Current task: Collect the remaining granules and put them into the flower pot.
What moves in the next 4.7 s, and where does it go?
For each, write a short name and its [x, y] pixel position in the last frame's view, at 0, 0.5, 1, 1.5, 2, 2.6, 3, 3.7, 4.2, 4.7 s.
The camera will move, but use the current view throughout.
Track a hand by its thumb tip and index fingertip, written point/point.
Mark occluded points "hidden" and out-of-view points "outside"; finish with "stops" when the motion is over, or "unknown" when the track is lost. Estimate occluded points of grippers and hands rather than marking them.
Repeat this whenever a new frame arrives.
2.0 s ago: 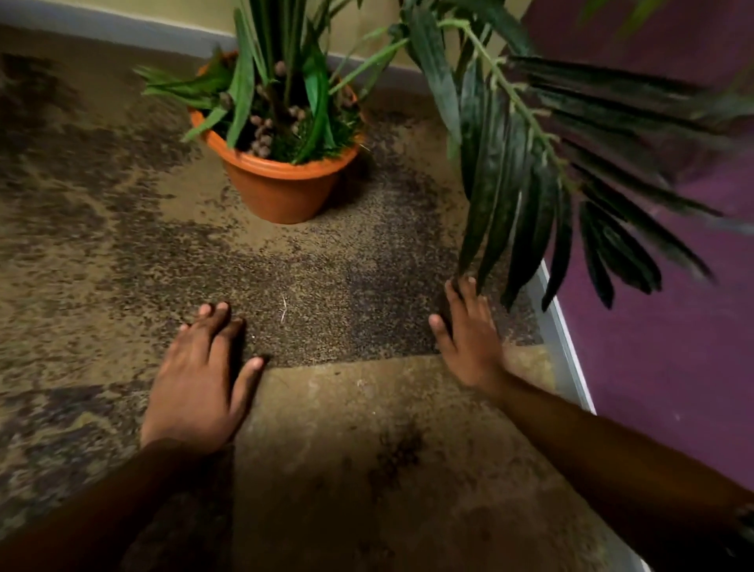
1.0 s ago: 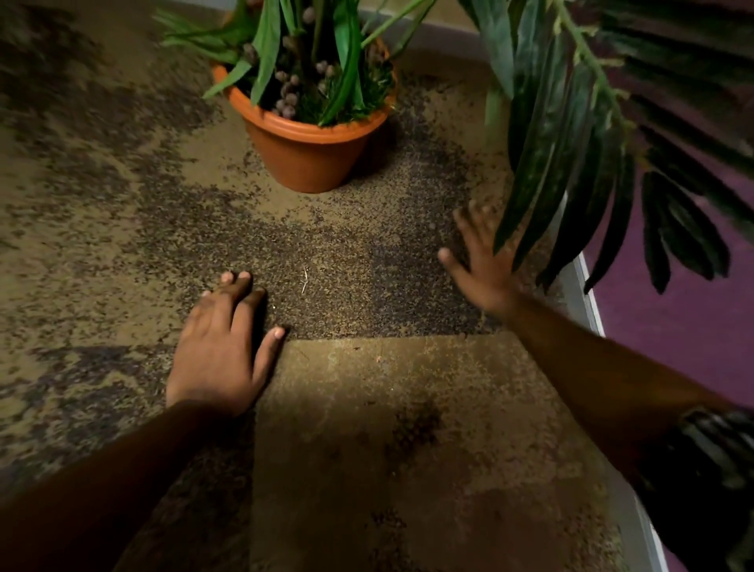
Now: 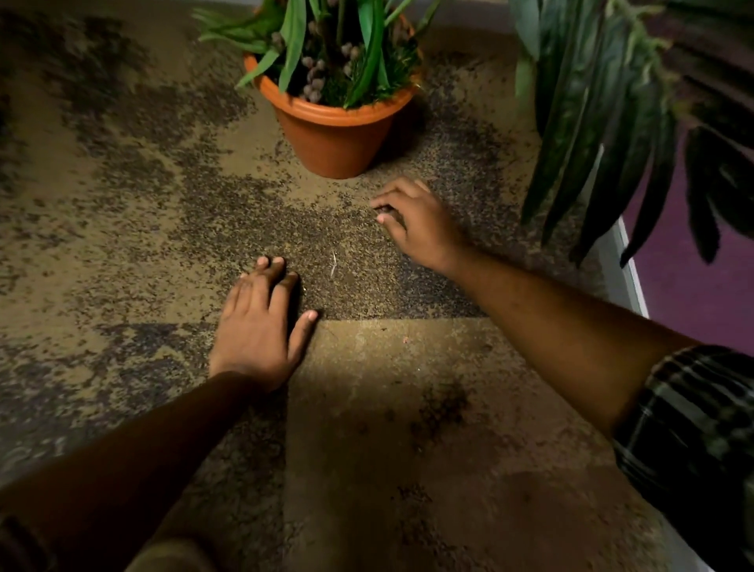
bunch of brown granules: [442, 408] [442, 408] [442, 408] [442, 408] [413, 431] [441, 403] [451, 402] [498, 381] [434, 364] [369, 36]
left hand: [309, 311]/[285, 277] [309, 309]/[285, 274] [433, 466]/[418, 397] [395, 459]/[379, 384] [401, 459]/[399, 385] [393, 464]/[391, 385] [394, 464]/[392, 385] [446, 387]/[441, 357] [410, 340]/[418, 331] outside
right hand: [383, 217]/[375, 202] [458, 374]/[447, 368] [440, 403]/[439, 360] [460, 423]/[504, 369] [399, 448]/[416, 406] [434, 401]/[447, 395] [452, 411]/[467, 407] [496, 330]/[493, 355] [433, 335]/[399, 330] outside

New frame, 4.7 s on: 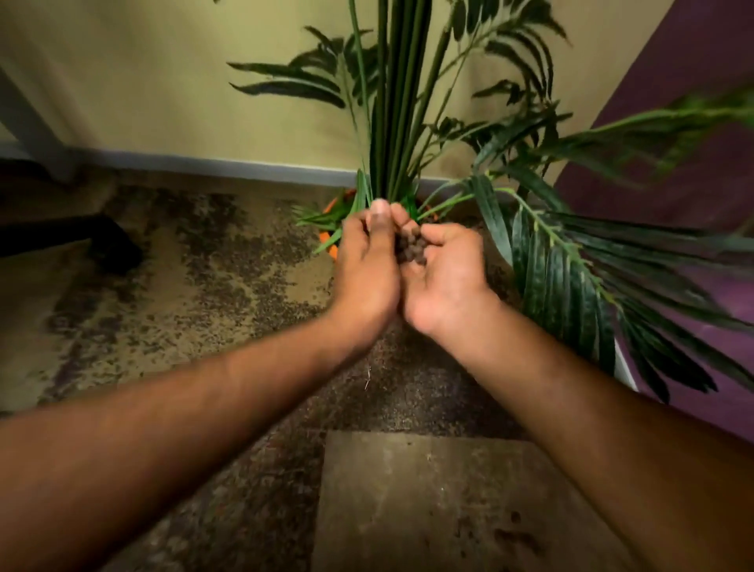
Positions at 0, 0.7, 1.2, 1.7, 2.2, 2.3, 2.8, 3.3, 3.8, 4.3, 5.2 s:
bunch of brown granules: [410, 246] [419, 183] hidden hidden hidden hidden hidden hidden hidden hidden hidden
bunch of brown granules: [516, 533] [516, 533] [516, 533] [516, 533] [516, 533] [516, 533] outside outside outside outside [422, 523]
left hand: [375, 204]/[391, 214] [340, 158]/[365, 188] [317, 161]/[354, 188] [338, 214]/[347, 222] [438, 541]/[423, 468] [444, 566]/[435, 486] outside/[489, 562] [439, 566]/[468, 561] [445, 538]/[439, 534] [478, 514]/[506, 523] [383, 438]/[397, 452]
right hand: [416, 229]/[389, 209] [440, 153]/[411, 157] [436, 119]/[395, 137] [456, 250]/[425, 256] [495, 528]/[496, 469] [483, 558]/[489, 496] outside/[509, 568] outside outside [519, 551]/[495, 525] outside

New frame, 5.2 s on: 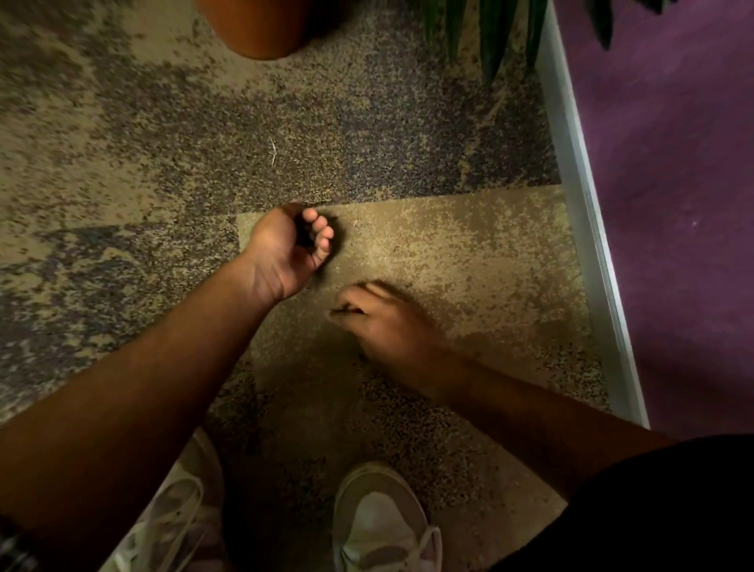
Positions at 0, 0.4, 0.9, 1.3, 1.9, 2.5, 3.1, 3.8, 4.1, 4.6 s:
bunch of brown granules: [305, 233] [342, 256] [347, 272] [359, 254] [393, 150] outside outside outside hidden hidden
left hand: [299, 210]/[312, 215] [347, 233]/[365, 239] [356, 249]/[381, 252] [370, 233]/[402, 227] [359, 132]/[410, 127] [230, 217]/[205, 175] [240, 222]/[208, 184] [237, 222]/[207, 183] [237, 222]/[207, 183] [235, 219]/[199, 178]
right hand: [343, 324]/[336, 321] [431, 261]/[422, 253] [457, 295]/[451, 286] [420, 226]/[408, 212] [412, 173]/[386, 158] outside outside outside outside outside

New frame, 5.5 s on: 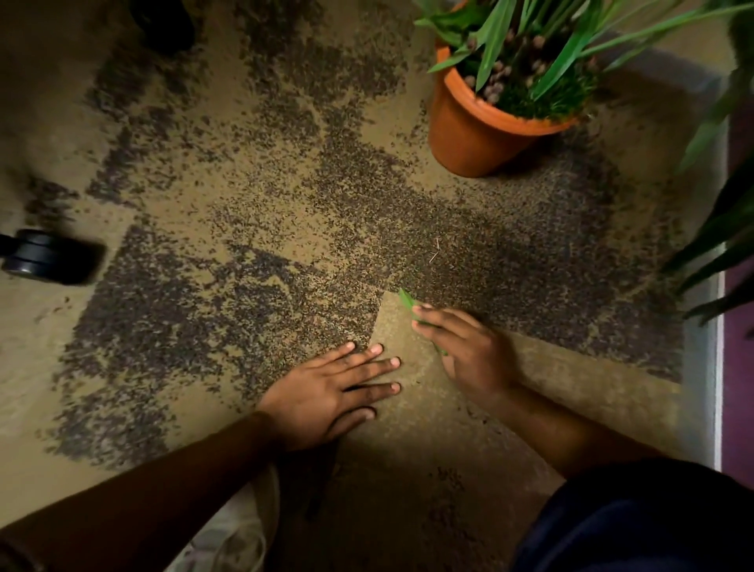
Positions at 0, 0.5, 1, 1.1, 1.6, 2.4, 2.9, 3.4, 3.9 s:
bright green leaf: [409, 301] [514, 271] [643, 80] [631, 68] [585, 68] [596, 96] stops
left hand: [374, 409]/[397, 379] [374, 365]/[366, 308] [406, 315]/[365, 234] [406, 315]/[365, 235] [406, 318]/[367, 237] [407, 317]/[369, 237] [377, 334]/[367, 264] [340, 345]/[343, 296] [337, 344]/[343, 297]
right hand: [449, 340]/[415, 321] [498, 267]/[501, 254] [674, 89]/[679, 81] [649, 79]/[652, 72] [574, 68]/[595, 59] [568, 152]/[568, 158] [444, 310]/[462, 268] [350, 496]/[317, 460] [397, 339]/[391, 289]

